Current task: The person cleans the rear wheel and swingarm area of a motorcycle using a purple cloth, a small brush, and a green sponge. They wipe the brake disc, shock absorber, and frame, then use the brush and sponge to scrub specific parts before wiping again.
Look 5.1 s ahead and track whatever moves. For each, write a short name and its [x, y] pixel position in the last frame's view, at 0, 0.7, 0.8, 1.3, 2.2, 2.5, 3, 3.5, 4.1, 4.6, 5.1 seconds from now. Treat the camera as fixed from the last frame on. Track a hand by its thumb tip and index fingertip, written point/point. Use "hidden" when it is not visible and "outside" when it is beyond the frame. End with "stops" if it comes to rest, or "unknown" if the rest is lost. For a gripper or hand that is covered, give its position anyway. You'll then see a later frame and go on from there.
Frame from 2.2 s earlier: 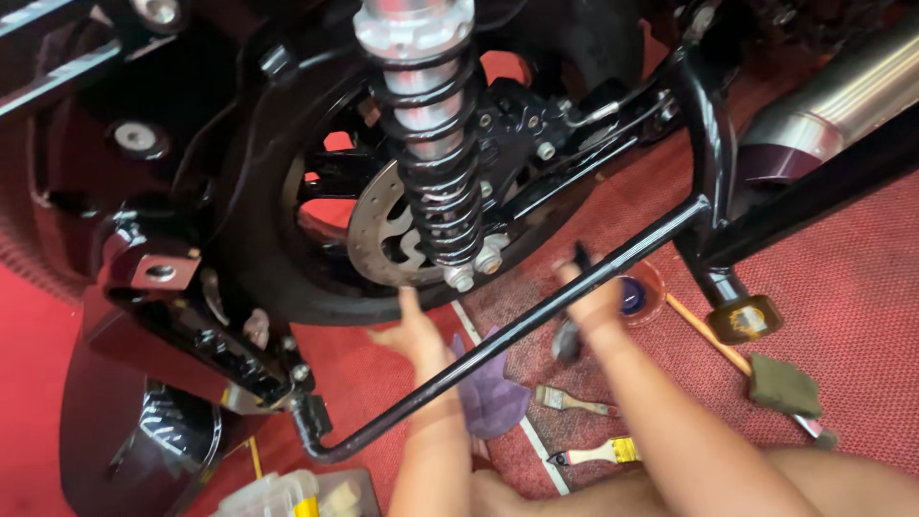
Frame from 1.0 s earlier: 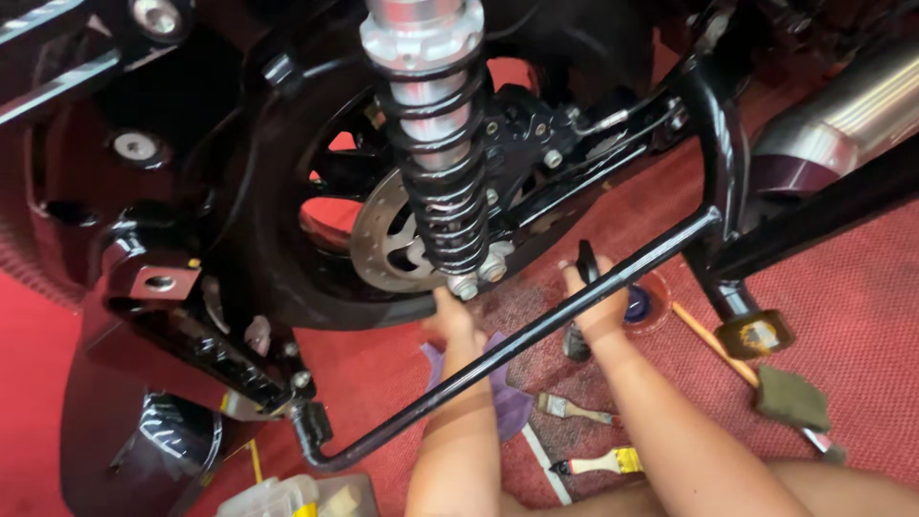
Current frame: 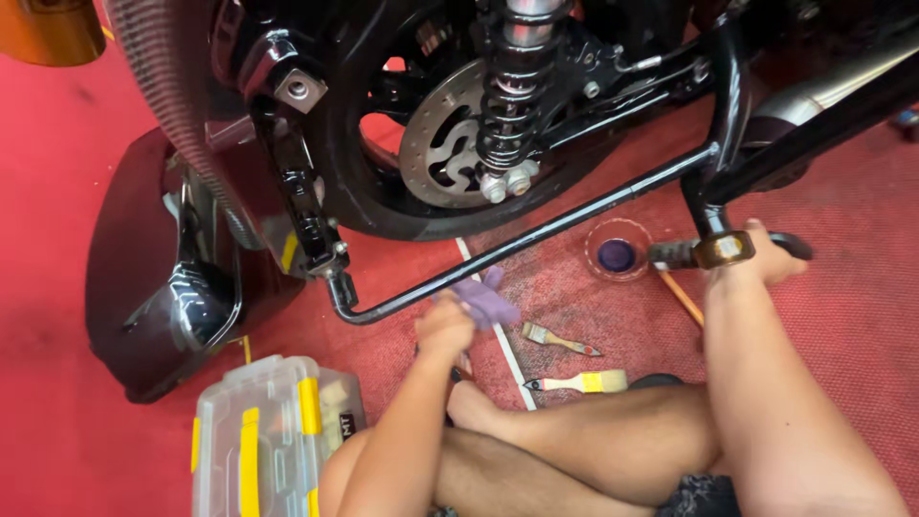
purple cloth: [484, 299] [443, 326] [440, 308] [438, 296] [470, 308] [477, 326] [460, 319] [443, 276] [451, 306] [443, 292] [439, 308]
small wooden paintbrush with red tip: [559, 340] [559, 340] [559, 340] [557, 333] [518, 280] [540, 255] [578, 210] [483, 253] [552, 230] [579, 210] [560, 227]
black-handled wheel brush: [725, 250] [703, 251] stops
left hand: [468, 297]/[458, 295] [428, 288]/[422, 292] [452, 301]/[434, 295] [425, 285]/[422, 285] [457, 291]/[458, 291] [474, 292]/[470, 291] [469, 304]/[450, 295] [448, 295]/[429, 273] [437, 295]/[423, 283] [425, 275]/[425, 289] [435, 311]/[423, 312]
right hand: [765, 212]/[799, 238] [729, 226]/[774, 241] [643, 246]/[634, 247] [592, 355]/[593, 348] [493, 283]/[508, 287] [477, 292]/[475, 297] [578, 205]/[583, 207] [496, 255]/[490, 246] [541, 231]/[540, 230] [575, 215]/[575, 210] [549, 220]/[546, 215]

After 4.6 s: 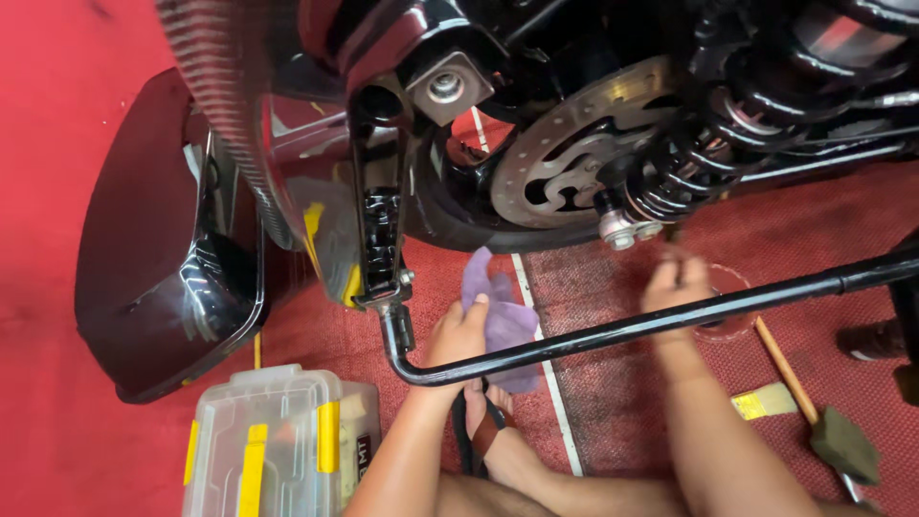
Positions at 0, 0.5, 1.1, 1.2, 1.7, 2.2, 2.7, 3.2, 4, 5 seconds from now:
purple cloth: [503, 325] [491, 338] [450, 331] [442, 331] [429, 309] [444, 286] [425, 320] [428, 306] [520, 352] [520, 352]
small wooden paintbrush with red tip: [672, 244] [646, 263] [458, 272] [471, 271] [449, 262] [482, 270] [451, 271] [457, 280] [562, 266] [630, 251]
left hand: [481, 296]/[473, 306] [484, 338]/[465, 330] [424, 295]/[425, 294] [410, 294]/[420, 288] [386, 276]/[399, 277] [416, 277]/[424, 278] [397, 273]/[399, 260] [395, 282]/[390, 267] [457, 181]/[411, 195] [510, 204]/[455, 236]
right hand: [668, 250]/[667, 243] [636, 252]/[633, 244] [467, 287]/[460, 274] [474, 292]/[466, 279] [467, 302]/[462, 287] [481, 275]/[481, 264] [448, 271]/[445, 264] [454, 280]/[451, 272] [555, 259]/[554, 249] [604, 232]/[608, 235]

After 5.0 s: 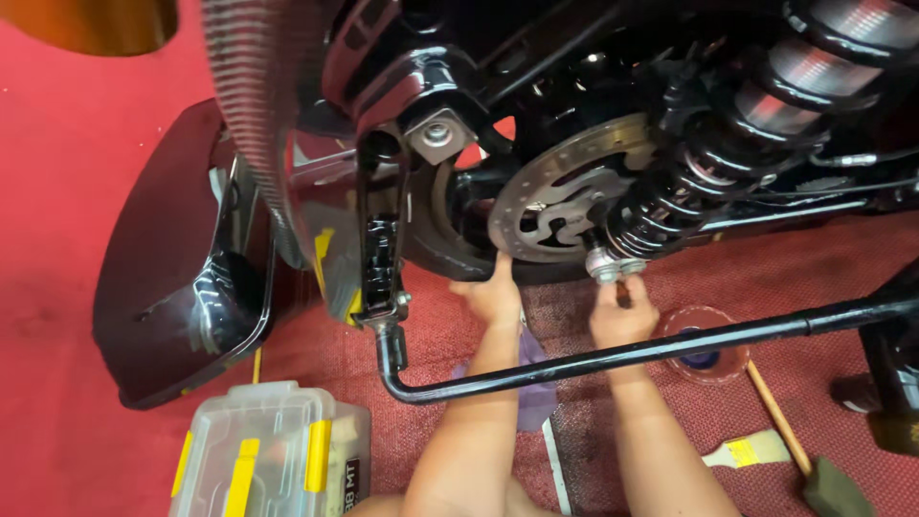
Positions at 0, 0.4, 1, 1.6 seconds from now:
small wooden paintbrush with red tip: [622, 290] [577, 293] [478, 286] [571, 311]
left hand: [509, 240]/[456, 267] [493, 312]/[460, 306] [449, 333]/[438, 319] [433, 325]/[420, 318]
right hand: [599, 271]/[603, 274] [570, 280]/[568, 274] [477, 296]/[473, 288] [551, 279]/[556, 276]

